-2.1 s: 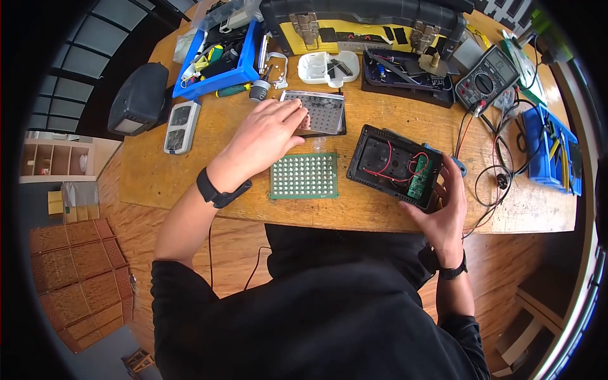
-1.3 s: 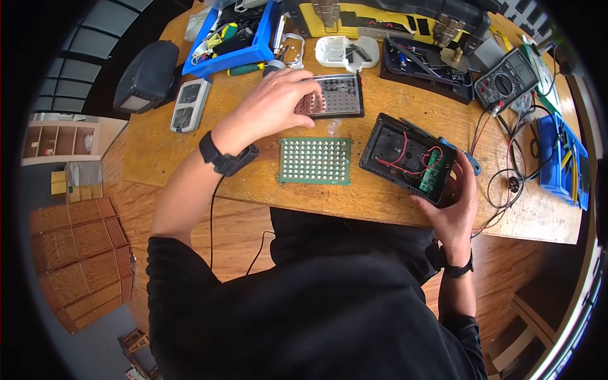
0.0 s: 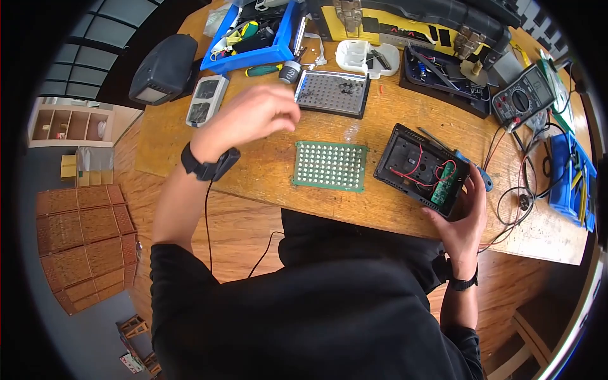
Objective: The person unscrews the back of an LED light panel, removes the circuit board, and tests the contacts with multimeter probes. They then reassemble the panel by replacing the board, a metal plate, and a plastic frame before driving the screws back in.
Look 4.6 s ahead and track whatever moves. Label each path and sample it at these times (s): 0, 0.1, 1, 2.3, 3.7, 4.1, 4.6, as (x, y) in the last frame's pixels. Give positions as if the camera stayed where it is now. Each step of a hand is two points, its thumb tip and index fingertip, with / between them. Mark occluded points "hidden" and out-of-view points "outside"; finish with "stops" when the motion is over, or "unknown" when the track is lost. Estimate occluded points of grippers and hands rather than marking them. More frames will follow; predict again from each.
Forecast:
black plastic housing with red wires: (422, 170) (421, 170) (419, 171) (419, 169) (422, 172) (423, 170) (366, 104)
left hand: (289, 131)/(292, 116) (286, 146)/(285, 135) (351, 63)/(348, 59) (287, 180)/(286, 168) (414, 139)/(423, 127) (392, 194)/(432, 137) (344, 136)/(358, 67)

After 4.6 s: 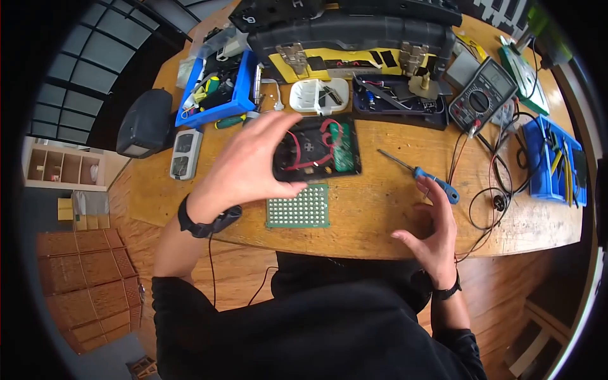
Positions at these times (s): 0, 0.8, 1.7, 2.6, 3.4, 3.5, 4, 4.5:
black plastic housing with red wires: (312, 149) (253, 96) (228, 114) (312, 139) (327, 148) (321, 141) (296, 132) (322, 143)
white plastic parts tray: (319, 96) (319, 96) (306, 98) (359, 168) stops
left hand: (297, 182)/(299, 116) (249, 122)/(231, 78) (223, 140)/(201, 96) (292, 162)/(308, 119) (311, 173)/(332, 169) (303, 164)/(323, 153) (284, 162)/(285, 111) (305, 165)/(324, 160)
right hand: (390, 235)/(425, 178) (404, 224)/(412, 188) (338, 105)/(325, 98) (382, 209)/(375, 195) (382, 197)/(372, 185) (383, 198)/(374, 187) stops

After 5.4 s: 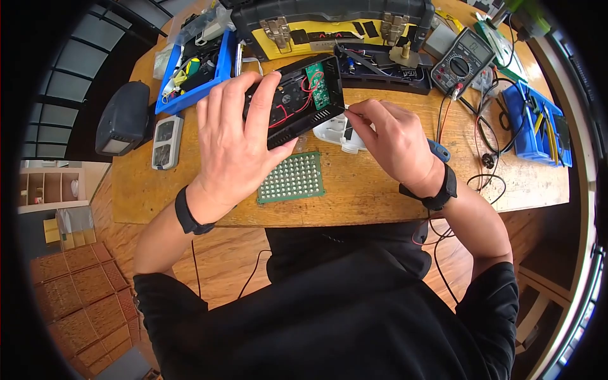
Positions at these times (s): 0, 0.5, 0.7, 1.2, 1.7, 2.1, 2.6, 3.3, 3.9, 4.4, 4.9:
black plastic housing with red wires: (293, 100) (298, 99) (299, 99) (301, 97) (302, 97) (304, 99) (301, 87) (292, 87) (215, 147) (203, 166) (202, 176)
white plastic parts tray: (340, 131) (340, 131) (340, 131) (340, 131) (340, 131) (340, 131) (340, 131) (349, 127) (336, 122) (303, 95) (274, 75)
thin metal pin: (345, 109) (345, 109) (343, 109) (346, 106) (347, 106) (344, 108) (349, 106) (353, 103) (357, 99) hidden hidden
left hand: (282, 137)/(279, 74) (287, 137)/(288, 73) (289, 136)/(290, 73) (289, 136)/(289, 71) (290, 135)/(292, 72) (292, 136)/(294, 74) (284, 121)/(298, 76) (275, 115)/(283, 83) (217, 180)/(191, 131) (206, 198)/(177, 153) (206, 208)/(176, 164)
right hand: (348, 119)/(359, 117) (350, 116)/(361, 116) (348, 116)/(359, 116) (349, 115)/(359, 113) (351, 115)/(360, 112) (349, 116)/(357, 111) (357, 114)/(365, 111) (386, 126)/(381, 119) (347, 150)/(358, 107) (326, 119)/(325, 74) (287, 88)/(290, 55)

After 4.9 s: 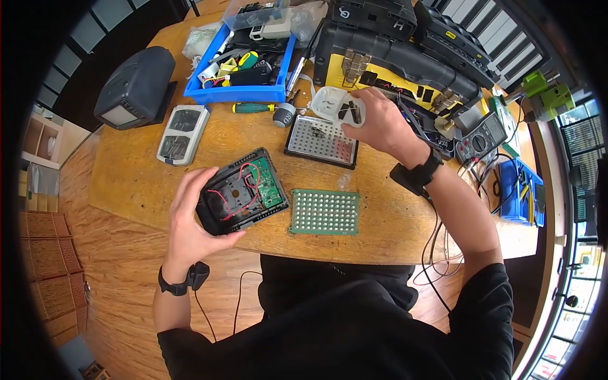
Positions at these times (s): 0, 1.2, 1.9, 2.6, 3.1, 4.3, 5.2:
black plastic housing with red wires: (242, 192) (402, 165) (415, 164) stops
green LED circuit board: (324, 212) (324, 212) (324, 212) (360, 222) (376, 212) (376, 211) (401, 216)
blue-handled screwdriver: hidden (446, 196) (462, 197) (462, 197) (462, 198) (472, 188) (374, 147)
left hand: (237, 229)/(216, 169) (387, 188)/(404, 137) (355, 221)/(369, 173) (347, 239)/(366, 205) (363, 219)/(380, 206) (349, 207)/(353, 194) (378, 157)/(351, 155)
right hand: (346, 124)/(355, 93) (446, 210)/(451, 204) (476, 224)/(472, 216) (426, 225)/(432, 222) (466, 214)/(474, 198) (472, 202)/(477, 196) (446, 247)/(456, 240)

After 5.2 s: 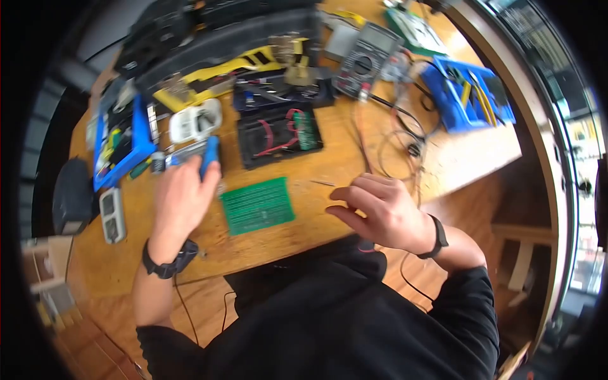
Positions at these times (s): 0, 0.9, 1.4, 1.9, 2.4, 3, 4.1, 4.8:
green LED circuit board: (257, 206) (257, 206) (257, 206) (257, 206) (257, 206) (257, 206) (240, 213) (247, 210)
black multimeter probe: (385, 103) (385, 103) (385, 103) (382, 97) (392, 92) (233, 224) (224, 227) (224, 234)
red and grey multimeter probe: hidden hidden hidden (392, 104) (391, 144) (363, 320) (293, 204) (294, 204)
left hand: (211, 161)/(195, 173) (224, 169)/(206, 159) (238, 174)/(221, 165) (243, 187)/(227, 176) (274, 199)/(268, 181) (234, 219)/(220, 201) (228, 223)/(226, 215) (227, 229)/(225, 223)
right hand: (332, 214)/(338, 201) (408, 98)/(397, 87) (405, 106)/(408, 95) (394, 104)/(399, 101) (403, 109)/(413, 108) (304, 310)/(310, 247) (276, 206)/(279, 200) (279, 207)/(282, 200)

